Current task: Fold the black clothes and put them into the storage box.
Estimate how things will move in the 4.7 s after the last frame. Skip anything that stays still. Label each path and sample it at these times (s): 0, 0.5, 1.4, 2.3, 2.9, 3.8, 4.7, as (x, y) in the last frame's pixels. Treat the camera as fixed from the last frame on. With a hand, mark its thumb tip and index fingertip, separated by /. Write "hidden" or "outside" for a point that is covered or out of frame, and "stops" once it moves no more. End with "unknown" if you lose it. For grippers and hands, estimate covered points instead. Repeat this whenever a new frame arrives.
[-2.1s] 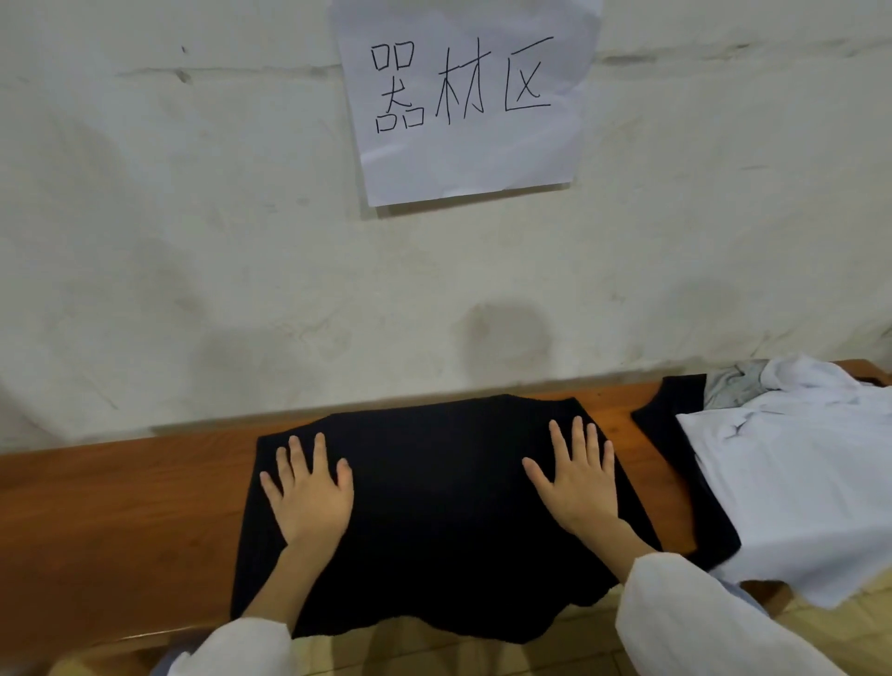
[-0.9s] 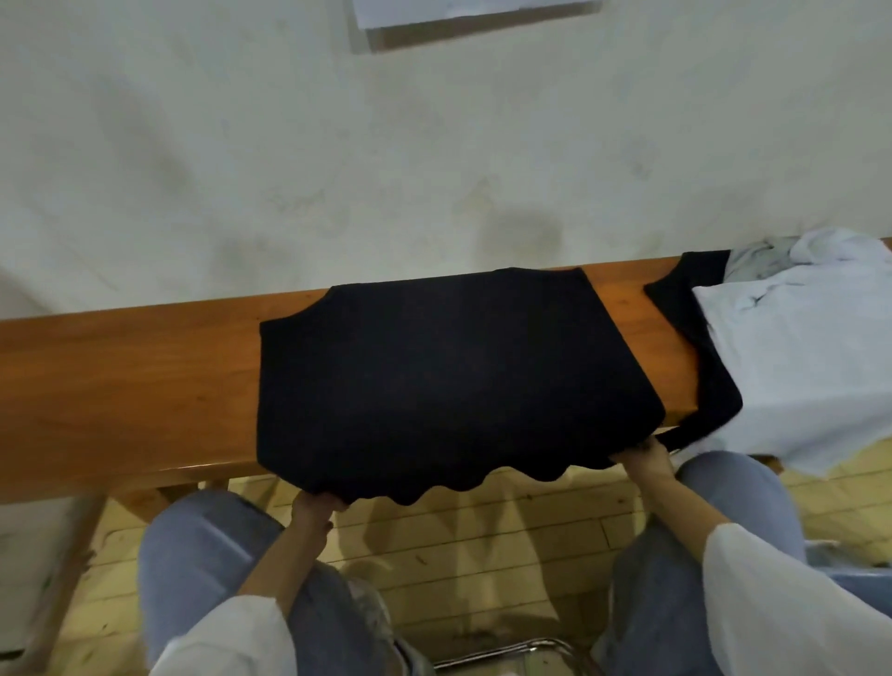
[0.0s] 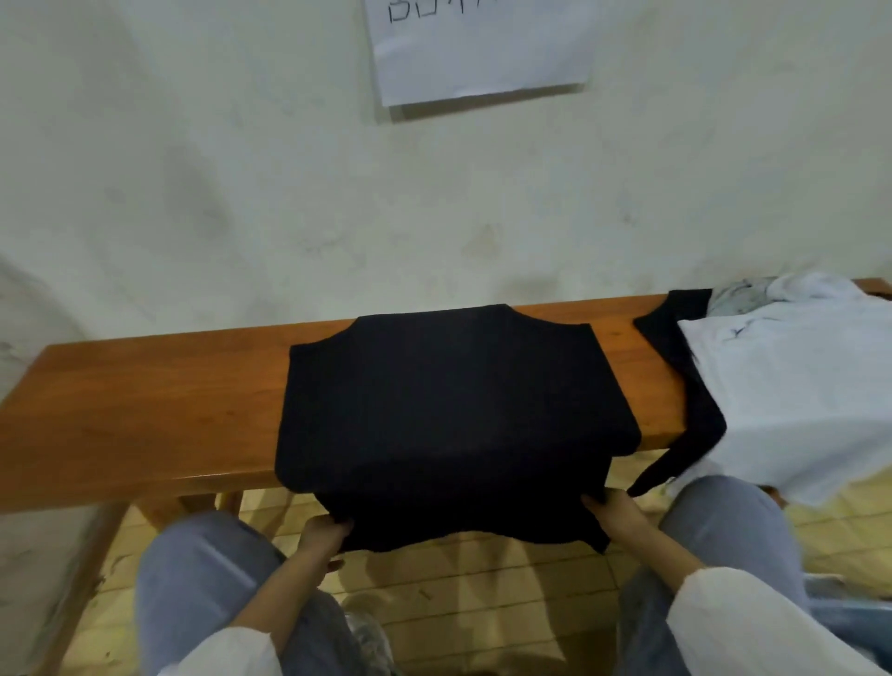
black tank top: (454, 425) (459, 422) (453, 399) (446, 391) stops
left hand: (353, 520)/(349, 527) (296, 413)/(294, 417) (226, 375)/(221, 372) (344, 382)/(327, 360) (270, 426)/(267, 442) (250, 452)/(242, 450) (351, 374)/(332, 346)
right hand: (582, 494)/(582, 514) (621, 371)/(623, 371) (664, 348)/(667, 350) (544, 368)/(560, 341) (632, 369)/(625, 380) (629, 410)/(625, 383) (527, 360)/(546, 326)

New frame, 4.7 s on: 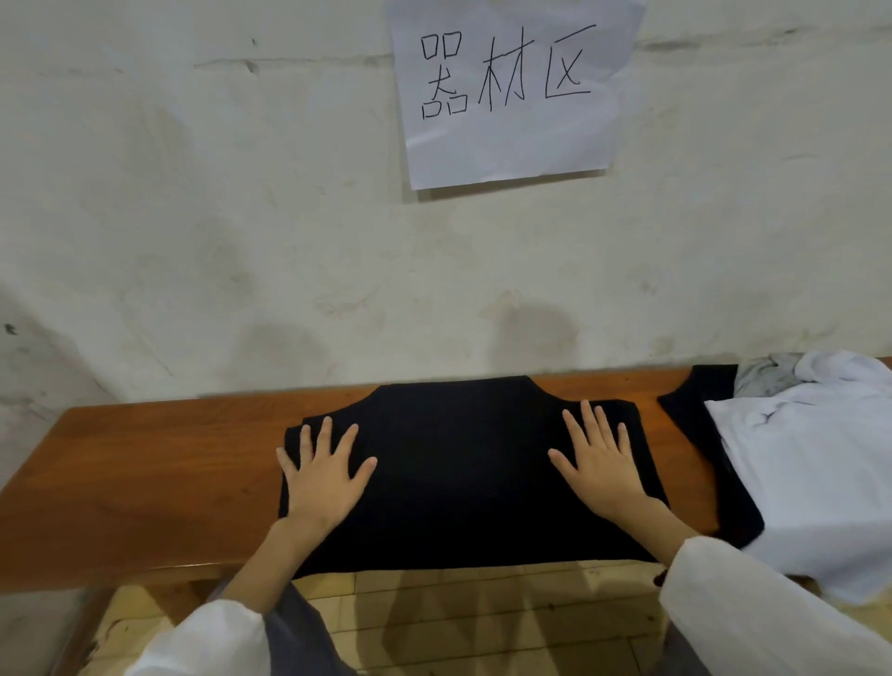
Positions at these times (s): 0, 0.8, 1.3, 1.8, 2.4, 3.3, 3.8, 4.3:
black tank top: (467, 477) (471, 478) (473, 486) (472, 486) (478, 487) (469, 458) (467, 449) (467, 498)
left hand: (370, 452)/(351, 420) (371, 589)/(373, 548) (321, 565)/(334, 547) (312, 602)/(329, 565) (295, 567)/(320, 556) (250, 420)/(272, 413) (405, 452)/(388, 422) (336, 456)/(345, 433)
right hand: (550, 443)/(568, 405) (600, 588)/(582, 528) (612, 563)/(619, 538) (627, 568)/(637, 553) (669, 520)/(658, 522) (711, 384)/(688, 386) (524, 449)/(557, 420) (572, 409)/(565, 382)

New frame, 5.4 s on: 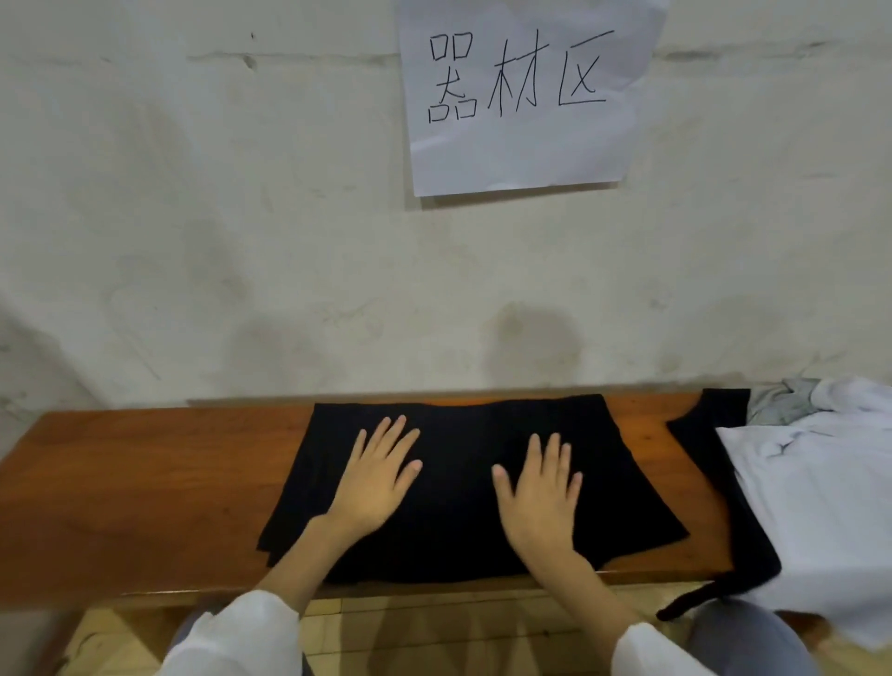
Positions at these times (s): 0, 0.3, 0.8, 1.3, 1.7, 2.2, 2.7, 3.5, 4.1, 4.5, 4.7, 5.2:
black tank top: (463, 491) (460, 509) (465, 521) (479, 520) (473, 545) (483, 610) (498, 359) (475, 497) (470, 479) (475, 469) (478, 470) (480, 490)
left hand: (424, 454)/(416, 425) (425, 498)/(406, 482) (476, 497)/(473, 451) (457, 524)/(446, 477) (448, 597)/(433, 516) (438, 539)/(424, 545) (426, 320)/(430, 322) (393, 448)/(390, 445) (395, 419)/(392, 420) (436, 416)/(427, 386) (467, 468)/(454, 446) (406, 489)/(369, 497)
right hand: (504, 459)/(542, 429) (500, 478)/(520, 430) (485, 499)/(521, 502) (507, 528)/(521, 462) (518, 584)/(536, 528) (530, 553)/(545, 557) (570, 326)/(544, 305) (553, 455)/(534, 446) (530, 414)/(536, 411) (506, 403)/(516, 383) (494, 442)/(510, 416) (554, 490)/(583, 492)

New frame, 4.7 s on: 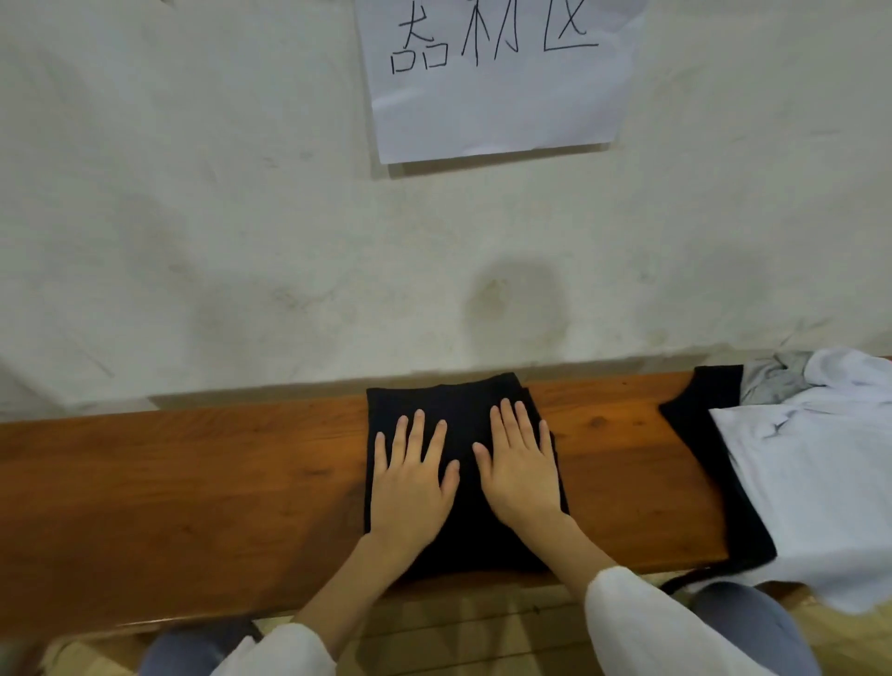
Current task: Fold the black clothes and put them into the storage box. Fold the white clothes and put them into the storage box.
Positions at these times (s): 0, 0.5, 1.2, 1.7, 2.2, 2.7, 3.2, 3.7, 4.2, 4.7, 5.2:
black tank top: (463, 477) (465, 504) (664, 596) outside outside outside outside outside outside outside hidden
white tank top: (819, 474) (819, 474) (819, 474) (819, 474) (819, 474) (819, 474) (819, 474) (819, 474) (819, 474) (828, 475) (839, 481)
left hand: (452, 465)/(437, 440) (386, 495)/(347, 503) (514, 531)/(540, 522) outside outside outside outside outside outside (732, 422)/(697, 399) (752, 425)/(747, 412)
right hand: (479, 440)/(496, 406) (545, 487)/(575, 485) (704, 544)/(666, 514) outside outside outside outside outside outside (800, 454)/(801, 424) (781, 461)/(781, 432)

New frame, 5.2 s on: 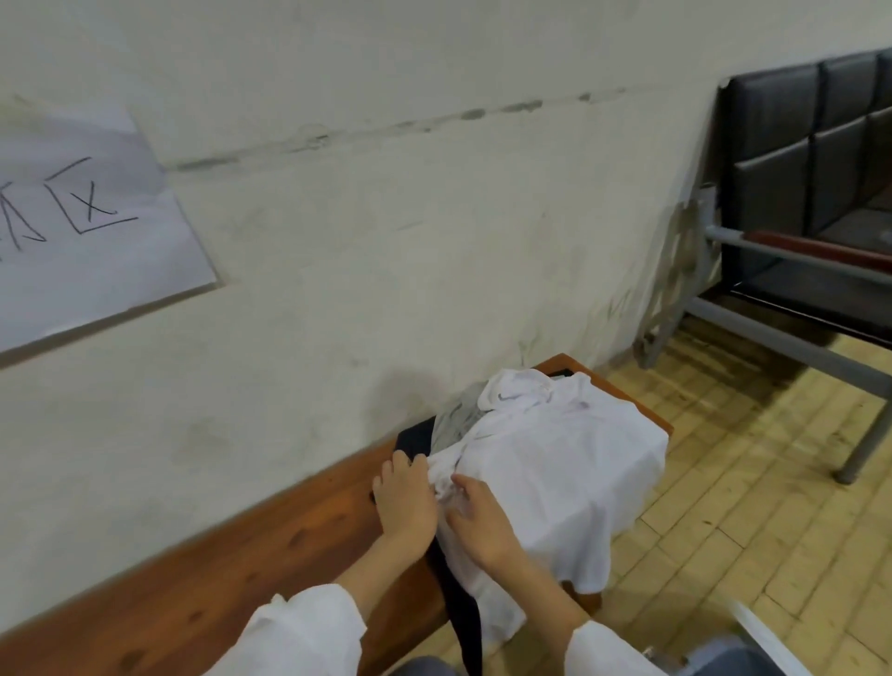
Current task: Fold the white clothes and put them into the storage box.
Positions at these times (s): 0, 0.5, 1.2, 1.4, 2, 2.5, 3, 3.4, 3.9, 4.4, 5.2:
white tank top: (551, 474) (553, 469) (275, 614) (209, 675) (233, 668) (242, 668) (254, 656) (237, 671) (247, 673) (254, 658) (262, 651)
left hand: (427, 474)/(426, 462) (445, 467)/(483, 464) outside outside (44, 666)/(56, 658) (37, 668)/(60, 634) (110, 546)/(122, 545) outside/(46, 665) outside outside outside
right hand: (449, 499)/(453, 469) (478, 491)/(507, 459) outside outside (118, 638)/(193, 543) (161, 646)/(224, 580) (163, 654)/(219, 600) (154, 651)/(218, 587) outside/(230, 587) (199, 648)/(247, 570) outside

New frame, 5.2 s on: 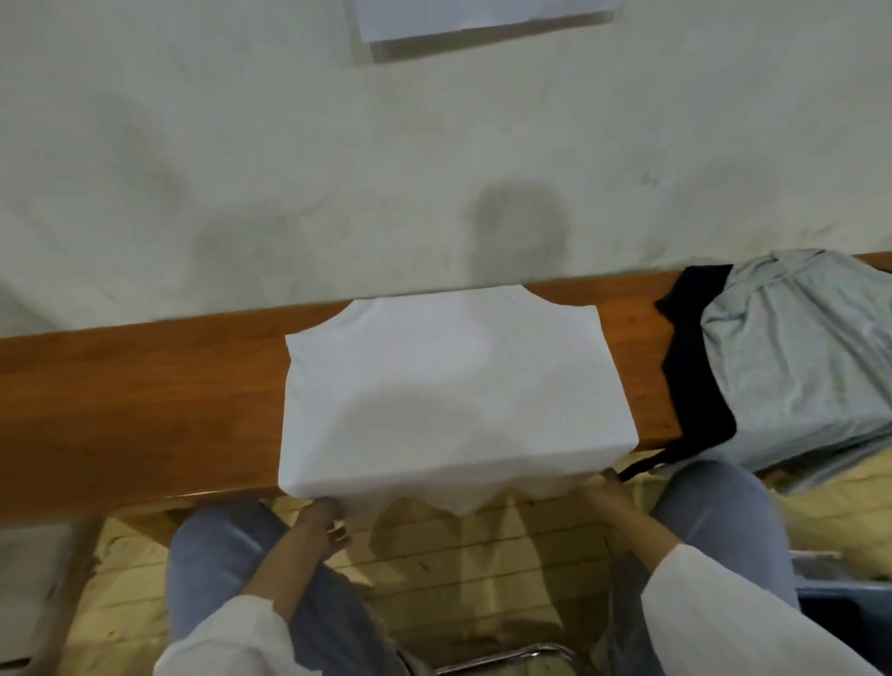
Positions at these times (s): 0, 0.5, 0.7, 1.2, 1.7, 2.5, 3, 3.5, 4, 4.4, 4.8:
white tank top: (453, 397) (451, 401) (452, 404) (458, 426) (457, 452) (454, 394) (451, 389) (448, 390) (447, 389) (445, 394) (454, 461)
left hand: (346, 517)/(345, 508) (340, 506)/(331, 512) (336, 508)/(342, 520) (351, 504)/(342, 505) (268, 449)/(275, 454) (225, 334)/(235, 333) (373, 376)/(352, 353) (399, 440)/(388, 419) (343, 489)/(354, 471) (317, 435)/(331, 432) (206, 465)/(244, 461)
right hand: (578, 485)/(588, 466) (568, 491)/(579, 479) (581, 485)/(579, 486) (602, 499)/(616, 489) (662, 443)/(651, 401) (655, 295)/(644, 304) (528, 361)/(555, 323) (516, 428)/(524, 388) (584, 513)/(559, 472) (615, 414)/(594, 412) (728, 434)/(683, 432)

